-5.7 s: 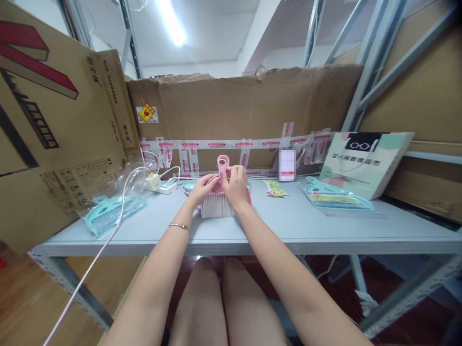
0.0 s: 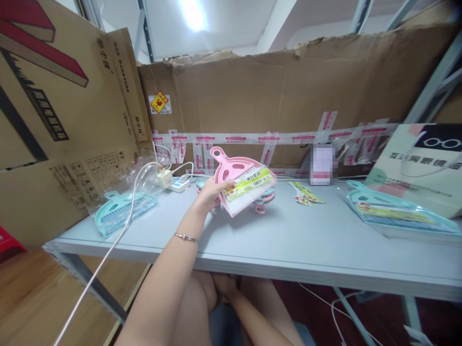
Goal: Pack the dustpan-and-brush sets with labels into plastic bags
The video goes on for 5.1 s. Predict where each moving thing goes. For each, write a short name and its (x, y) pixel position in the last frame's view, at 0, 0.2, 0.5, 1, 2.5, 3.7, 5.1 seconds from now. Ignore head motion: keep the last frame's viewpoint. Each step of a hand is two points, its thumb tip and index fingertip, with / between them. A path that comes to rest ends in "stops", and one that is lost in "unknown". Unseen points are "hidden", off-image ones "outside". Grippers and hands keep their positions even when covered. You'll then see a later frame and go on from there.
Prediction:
pink dustpan and brush set: (241, 182) (242, 182) (242, 182) (242, 178) (250, 184) (260, 211) (260, 187)
yellow-green paper label: (248, 184) (250, 186) (248, 188) (247, 181) (256, 188) (265, 208) (262, 194)
clear plastic bag: hidden hidden hidden hidden (129, 171) (256, 175) (257, 174)
left hand: (240, 183)/(235, 177) (242, 185)/(238, 178) (242, 186)/(239, 177) (237, 181)/(235, 175) (135, 163)/(130, 169) (238, 177)/(240, 181) (251, 189)/(251, 190)

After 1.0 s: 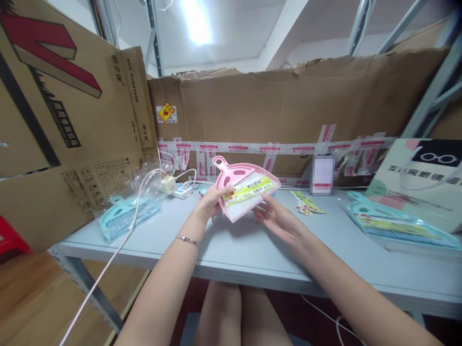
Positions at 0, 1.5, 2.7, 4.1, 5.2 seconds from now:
pink dustpan and brush set: (243, 186) (251, 193) (261, 220) (261, 196) (243, 197)
yellow-green paper label: (248, 190) (257, 197) (266, 217) (263, 203) (243, 200)
clear plastic bag: hidden (135, 177) (257, 184) (259, 183) (243, 190)
left hand: (239, 189)/(236, 183) (141, 169)/(136, 175) (240, 185)/(241, 189) (253, 198)/(252, 199) (235, 204)/(236, 199)
right hand: (260, 194)/(258, 194) (257, 195)/(261, 189) (267, 212)/(267, 205) (263, 200)/(270, 193) (263, 210)/(260, 201)

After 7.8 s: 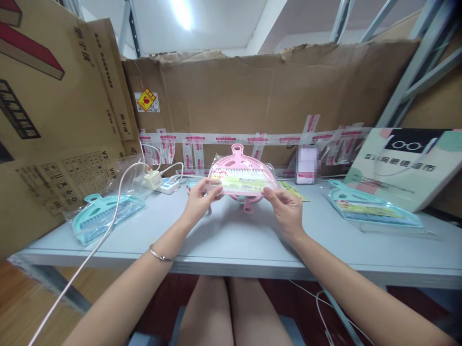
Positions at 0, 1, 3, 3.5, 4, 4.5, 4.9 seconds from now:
pink dustpan and brush set: (240, 175) (246, 179) (372, 202) stops
teal dustpan: (199, 184) (199, 184) (195, 166) (233, 183) (239, 188) (225, 174) (224, 168)
yellow-green paper label: (240, 183) (244, 195) (374, 206) stops
clear plastic bag: (240, 178) (246, 182) (375, 207) stops
left hand: (226, 187)/(221, 185) (225, 185)/(224, 199) (176, 153)/(159, 143) (223, 148)/(224, 139) (228, 179)/(228, 180) (210, 161)/(211, 157) (206, 159)/(208, 152)

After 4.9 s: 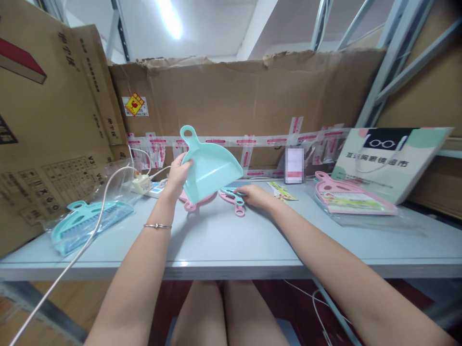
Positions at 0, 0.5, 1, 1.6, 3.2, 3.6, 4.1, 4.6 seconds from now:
teal dustpan: (209, 169) (214, 179) (227, 195) (224, 203) (224, 185) (221, 182) (218, 172) (220, 169)
teal hand brush: (232, 196) (265, 166) (229, 191) (223, 201) (223, 186) (220, 182) (218, 173) (221, 170)
yellow-green paper label: (282, 191) (282, 191) (282, 191) (282, 191) hidden (284, 172) (225, 174) (229, 172)
left hand: (194, 162)/(196, 155) (207, 169)/(214, 159) (230, 174)/(233, 175) (225, 176)/(221, 186) (218, 176)/(216, 177) (214, 174)/(211, 174) (209, 167)/(207, 169) (221, 173)/(210, 167)
right hand: (242, 199)/(233, 197) (277, 152)/(271, 150) (234, 176)/(237, 175) (224, 182)/(230, 191) unknown

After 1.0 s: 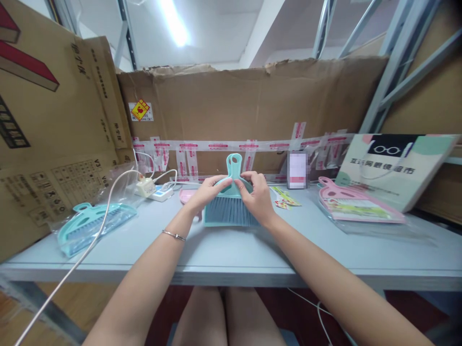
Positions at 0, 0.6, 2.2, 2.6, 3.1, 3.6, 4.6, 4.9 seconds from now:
teal dustpan: (230, 200) (226, 208) (226, 189) (223, 186) (221, 176) (223, 174) (226, 185) (222, 190)
teal hand brush: (231, 196) (225, 205) (225, 191) (222, 187) (221, 178) (223, 175) (225, 187) (222, 192)
yellow-green paper label: (284, 197) (284, 197) hidden (286, 177) (227, 179) (231, 177) (231, 184) (228, 188)
left hand: (232, 179)/(236, 180) (227, 180)/(223, 190) (220, 181)/(218, 181) (217, 178)/(214, 178) (212, 172)/(210, 173) (223, 177)/(212, 171) (104, 162)/(108, 160) (131, 191)/(120, 193)
right hand: (237, 181)/(239, 180) (227, 187)/(233, 195) unknown

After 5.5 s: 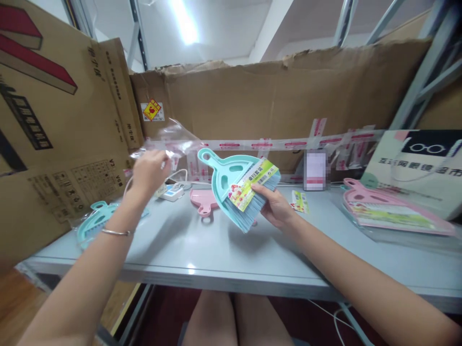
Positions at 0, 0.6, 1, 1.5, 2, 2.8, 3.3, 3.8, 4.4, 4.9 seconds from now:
teal dustpan: (242, 187) (239, 190) (240, 189) (246, 182) (238, 186) (237, 194) (232, 189) (234, 186) (236, 184) (240, 177)
teal hand brush: (243, 189) (240, 192) (241, 191) (246, 185) (238, 189) (237, 196) (232, 190) (234, 186) (236, 184) (240, 178)
yellow-green paper label: (253, 185) (247, 189) (248, 189) (253, 183) (241, 189) (237, 192) (232, 187) (235, 186) (236, 185) (242, 182)
clear plastic bag: (167, 144) (216, 158) (229, 161) (235, 167) (228, 171) (235, 185) (232, 184) (235, 188) (237, 188) (240, 180)
left hand: (167, 159)/(167, 164) (208, 175)/(210, 177) (209, 166)/(198, 153) (231, 183)/(233, 184) (233, 197)/(223, 183) (224, 194)/(222, 194) (221, 188)/(218, 190) (223, 195)/(221, 194) (214, 189)/(216, 191) (234, 203)/(227, 179)
right hand: (249, 186)/(247, 181) (246, 190)/(248, 190) (245, 190)/(248, 189) (251, 186)/(255, 187) (258, 183)/(261, 188) (253, 191)/(251, 194) (251, 202)/(248, 197) (249, 189)/(254, 200) (248, 206)/(249, 179) (258, 185)/(257, 187)

